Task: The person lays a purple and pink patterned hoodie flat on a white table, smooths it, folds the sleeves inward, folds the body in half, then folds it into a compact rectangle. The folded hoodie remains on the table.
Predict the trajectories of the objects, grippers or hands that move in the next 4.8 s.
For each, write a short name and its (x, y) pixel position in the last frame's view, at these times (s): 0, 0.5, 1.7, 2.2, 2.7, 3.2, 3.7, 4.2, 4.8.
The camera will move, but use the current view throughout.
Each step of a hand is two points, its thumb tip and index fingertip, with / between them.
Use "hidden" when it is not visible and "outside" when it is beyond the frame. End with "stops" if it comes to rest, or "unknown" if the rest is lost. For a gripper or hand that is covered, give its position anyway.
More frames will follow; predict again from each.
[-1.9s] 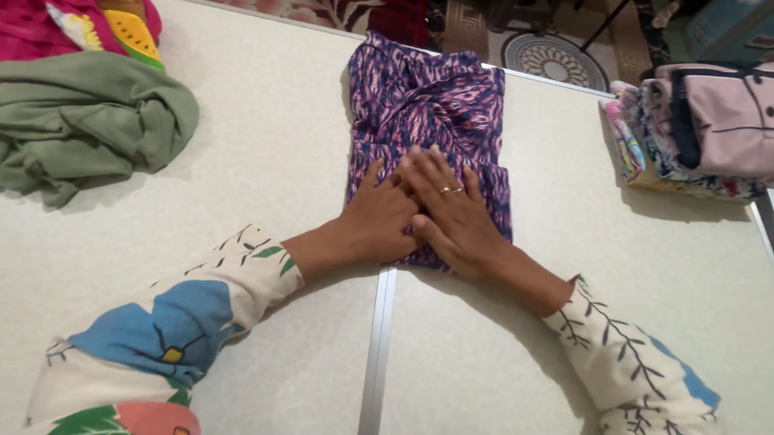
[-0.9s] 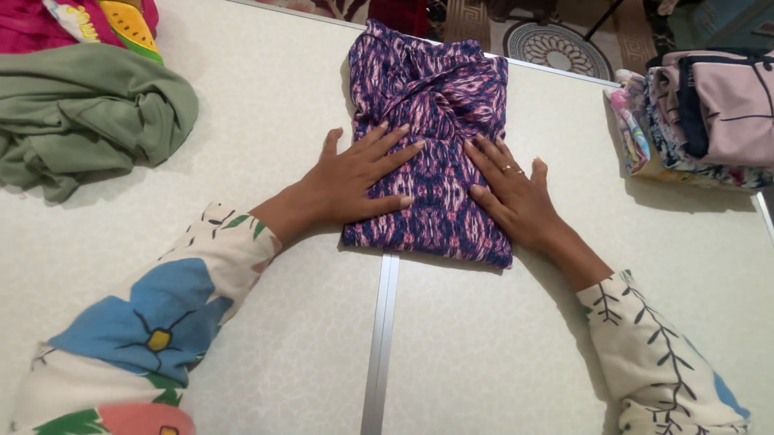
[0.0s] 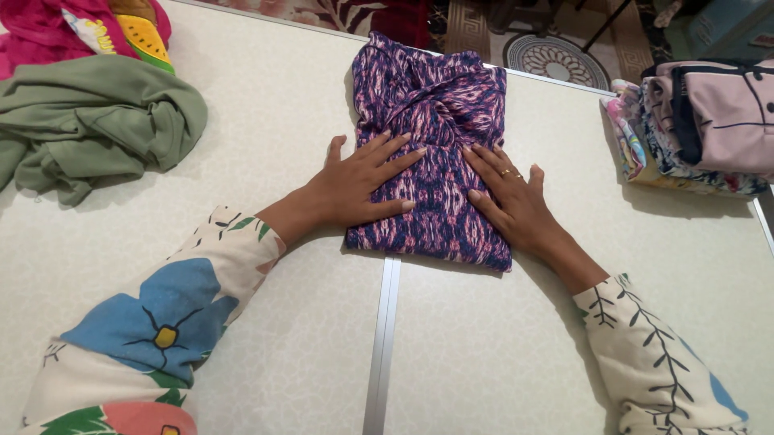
left hand: (411, 205)/(420, 154) (412, 204)/(422, 153) (412, 203)/(420, 154) (410, 204)/(419, 155) (410, 204)/(418, 154) (412, 204)/(422, 153) (413, 202)/(422, 153) (415, 205)/(424, 154) (360, 169)/(399, 162)
right hand: (470, 191)/(463, 150) (470, 192)/(464, 150) (467, 191)/(460, 152) (467, 193)/(460, 151) (470, 192)/(461, 151) (470, 191)/(462, 150) (469, 191)/(462, 150) (471, 191)/(463, 149) (506, 198)/(468, 161)

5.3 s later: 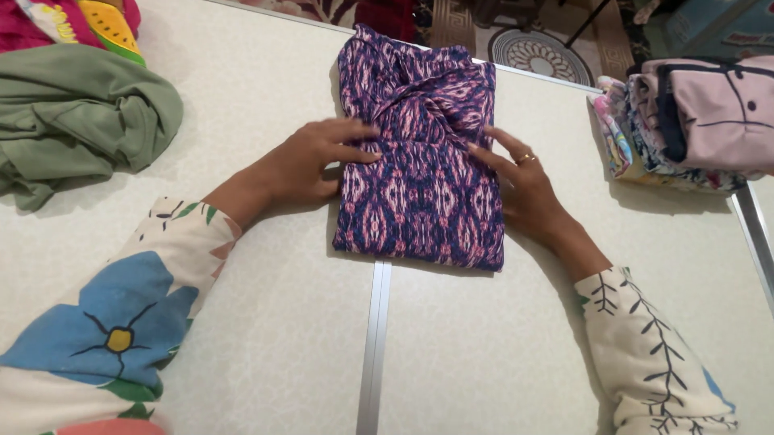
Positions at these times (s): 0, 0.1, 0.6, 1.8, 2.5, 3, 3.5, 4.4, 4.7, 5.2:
purple and pink patterned hoodie: (418, 150) (419, 149) (435, 138) (422, 139) (421, 139) (411, 152) (422, 201) stops
left hand: (352, 176)/(383, 158) (352, 176)/(390, 154) (376, 148)/(377, 162) (375, 147)/(380, 106) (371, 150)/(377, 116) (415, 175)/(421, 109) (424, 227)/(418, 181) (415, 215)/(407, 163) (407, 199)/(400, 152) (406, 197)/(403, 153)
right hand: (469, 189)/(458, 153) (467, 195)/(457, 165) (488, 159)/(480, 183) (492, 157)/(515, 125) (461, 183)/(449, 143) (459, 202)/(431, 168) (427, 229)/(418, 183) (466, 182)/(462, 142) (467, 180)/(461, 142) (467, 174)/(463, 137)

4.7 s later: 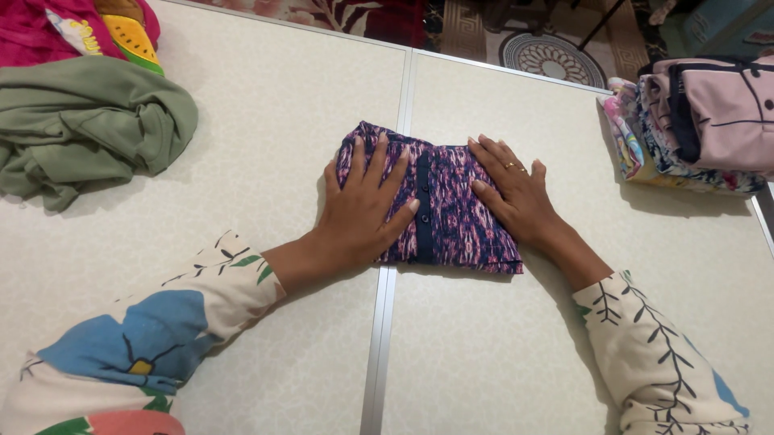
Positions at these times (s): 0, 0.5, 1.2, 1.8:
right hand: (473, 182)/(467, 144) (474, 176)/(469, 139) (433, 223)/(425, 172) (435, 223)/(429, 171)

